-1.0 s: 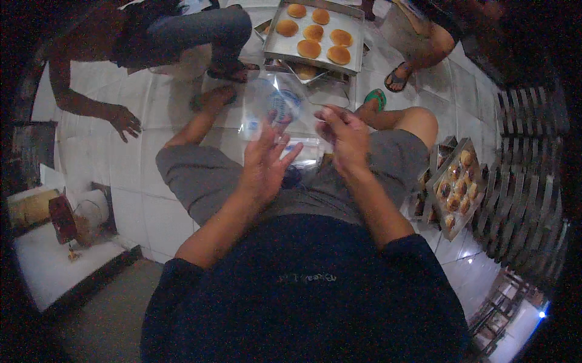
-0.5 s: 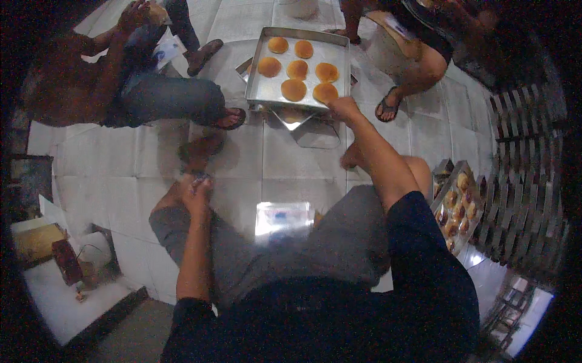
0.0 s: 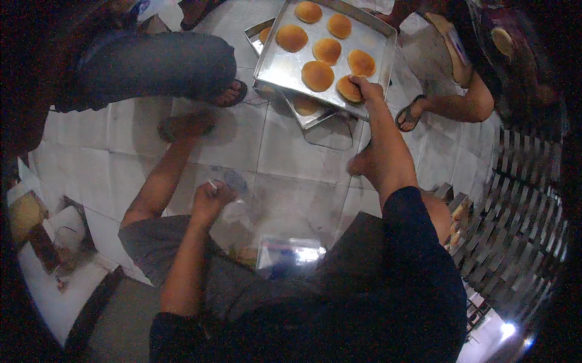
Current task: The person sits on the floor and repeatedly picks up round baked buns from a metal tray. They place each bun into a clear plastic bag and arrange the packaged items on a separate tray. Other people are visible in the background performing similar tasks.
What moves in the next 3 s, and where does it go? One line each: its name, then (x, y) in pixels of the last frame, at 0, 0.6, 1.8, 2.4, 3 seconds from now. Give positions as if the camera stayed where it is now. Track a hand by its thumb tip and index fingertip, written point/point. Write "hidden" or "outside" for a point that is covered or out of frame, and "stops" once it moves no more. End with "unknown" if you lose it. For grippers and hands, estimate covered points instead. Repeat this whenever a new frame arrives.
clear plastic bag with blue print: (230, 190) (221, 172) (277, 269) (311, 293) (314, 296)
round golden bun: (350, 88) (361, 181) (294, 301) (317, 294) (329, 284)
left hand: (227, 191)/(228, 192) (224, 169)/(225, 176) (255, 304)/(278, 253) (309, 315)/(305, 302) (272, 246)/(321, 255)
right hand: (350, 80)/(358, 87) (394, 176)/(360, 159) (290, 320)/(299, 287) (333, 291)/(339, 286) (336, 328)/(347, 318)

